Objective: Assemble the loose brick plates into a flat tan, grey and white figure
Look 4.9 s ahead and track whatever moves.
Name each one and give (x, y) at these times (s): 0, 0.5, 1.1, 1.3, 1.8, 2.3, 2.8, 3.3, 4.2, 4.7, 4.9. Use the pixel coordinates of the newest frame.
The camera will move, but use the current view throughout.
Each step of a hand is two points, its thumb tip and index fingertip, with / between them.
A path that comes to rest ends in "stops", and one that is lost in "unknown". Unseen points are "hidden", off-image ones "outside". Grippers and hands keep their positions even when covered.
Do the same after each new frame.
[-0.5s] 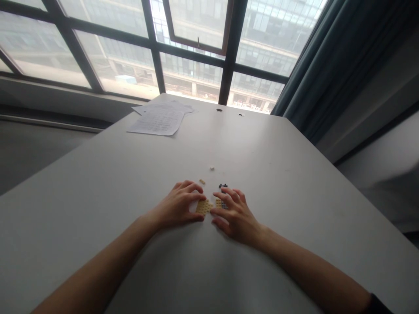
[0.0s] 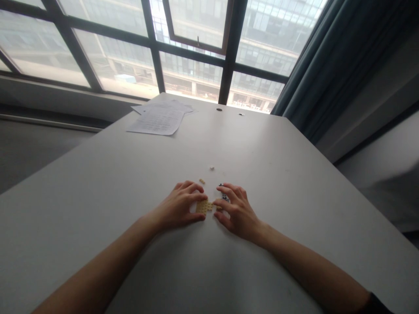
left hand: (204, 216)/(209, 201) (204, 216)/(208, 202) (201, 214)/(203, 203) (201, 213)/(202, 202) (200, 213)/(203, 202) (201, 213)/(203, 203) (202, 214)/(203, 201) (193, 217)/(197, 196) (199, 216)/(204, 198) (200, 213)/(204, 201) (199, 212)/(202, 201)
right hand: (217, 215)/(213, 206) (214, 207)/(210, 205) (203, 211)/(207, 206) (205, 208)/(209, 205) (209, 209)/(205, 206) (205, 207)/(209, 205) (207, 205)/(208, 204) (225, 189)/(223, 187) (204, 202)/(207, 196) (206, 205)/(207, 199) (208, 202)/(209, 197)

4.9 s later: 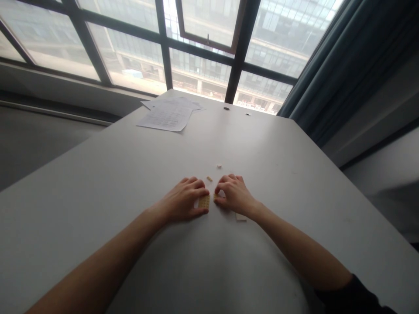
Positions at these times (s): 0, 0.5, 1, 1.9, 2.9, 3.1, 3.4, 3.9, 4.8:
small thin tan plate: (209, 179) (206, 186) (203, 194) (209, 194) (213, 195) (216, 197) (218, 197) stops
left hand: (207, 209)/(210, 198) (218, 200)/(216, 183) (215, 204)/(216, 189) (202, 209)/(202, 194) (204, 209)/(205, 196) (207, 211)/(207, 197) (210, 211)/(209, 198) (210, 204)/(209, 187) (205, 194)/(204, 190)
right hand: (215, 200)/(216, 195) (216, 195)/(217, 194) (216, 194)/(216, 193) (213, 199)/(214, 194) (232, 190)/(226, 188) (230, 195)/(221, 194) (233, 192)/(225, 190) (233, 172)/(230, 166) (257, 188)/(252, 189)

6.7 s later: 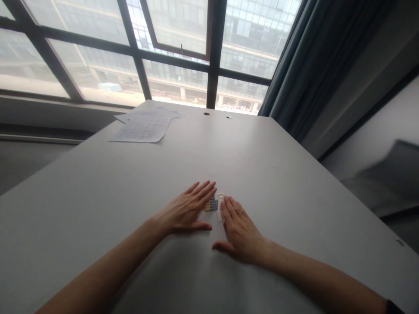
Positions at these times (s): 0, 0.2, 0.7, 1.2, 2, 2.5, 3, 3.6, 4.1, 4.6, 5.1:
long tan plate: (188, 211) (188, 211) (188, 211) (188, 211) (188, 211) (188, 211) (188, 211) (255, 198) hidden hidden hidden
dark grey T-shaped brick: (209, 189) (209, 189) (209, 189) (209, 189) (209, 189) (209, 189) (209, 189) (260, 183) (233, 189) (202, 197) (155, 208)
grey plates: (213, 205) (214, 205) (227, 205) (275, 198) (281, 198) (281, 198) (281, 198) hidden hidden hidden hidden
flat white tile: (221, 215) hidden hidden hidden (291, 208) (291, 208) (291, 208) (249, 214) (215, 218) (215, 218) hidden
left hand: (211, 230)/(219, 191) (214, 227)/(220, 193) (231, 221)/(232, 193) (283, 212)/(277, 187) (196, 169)/(203, 161) (202, 292)/(217, 227) (203, 282)/(217, 226) (195, 238)/(202, 214) (188, 231)/(184, 195) (190, 236)/(187, 195) (165, 230)/(164, 190)
right hand: (212, 248)/(220, 204) (207, 241)/(216, 199) (222, 234)/(228, 198) (275, 219)/(275, 192) (331, 195)/(309, 184) (244, 289)/(223, 228) (240, 281)/(222, 228) (253, 202)/(254, 185) (214, 216)/(211, 191) (247, 227)/(244, 192) (164, 229)/(163, 191)

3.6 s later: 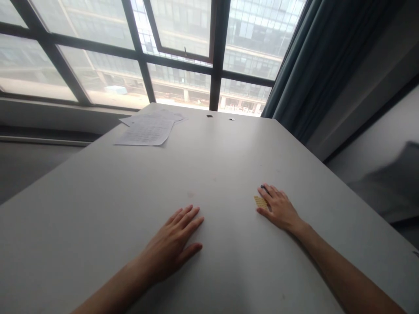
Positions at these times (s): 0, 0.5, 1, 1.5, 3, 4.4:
dark grey T-shaped brick: (264, 188) (236, 194) (205, 202) (159, 214) (209, 186) (209, 186)
flat white tile: (254, 220) (219, 224) (215, 197) stops
left hand: (198, 245)/(205, 220) (191, 237)/(187, 200) (193, 242)/(190, 199) (167, 235)/(167, 195) unknown
right hand: (257, 207)/(258, 189) (217, 222)/(215, 196) (252, 233)/(248, 197) (167, 235)/(166, 196) (288, 211)/(263, 177) (217, 230)/(222, 194)

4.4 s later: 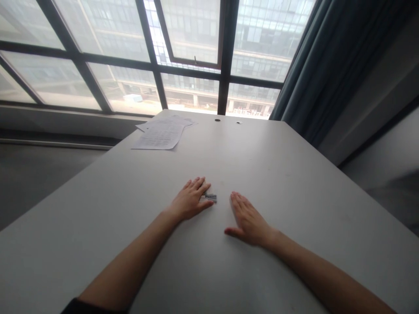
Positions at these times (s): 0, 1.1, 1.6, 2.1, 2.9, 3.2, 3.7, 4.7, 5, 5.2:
long tan plate: hidden (209, 196) (223, 211) (224, 208) (219, 212) (203, 217) stops
long tan plate: hidden hidden hidden hidden hidden (212, 194) (211, 194) (220, 186) (214, 215) (211, 217)
left hand: (213, 202)/(212, 184) (216, 201)/(205, 193) (222, 213)/(222, 200) (224, 215)/(224, 202) (221, 219)/(221, 202) (205, 227)/(207, 209) stops
right hand: (225, 233)/(230, 197) (230, 207)/(228, 190) (227, 204)/(218, 204) (223, 213)/(224, 204) (224, 211)/(220, 204) (227, 208)/(224, 202) (217, 197)/(205, 190) (226, 185)/(211, 187) (217, 219)/(211, 208) (214, 227)/(209, 212)

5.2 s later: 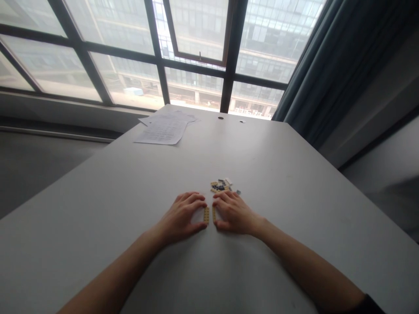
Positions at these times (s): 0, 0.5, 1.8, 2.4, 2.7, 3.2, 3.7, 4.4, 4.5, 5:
narrow tan plate: hidden hidden (217, 190) (219, 186) (228, 192) (215, 213) stops
right hand: (216, 224)/(213, 209) (212, 224)/(210, 208) (220, 194)/(210, 189) (223, 188)/(215, 186) (232, 196)/(222, 193) (216, 223)/(212, 208) (213, 224)/(211, 207) (233, 197)/(231, 190) (235, 193)/(231, 188) (230, 193)/(225, 187)

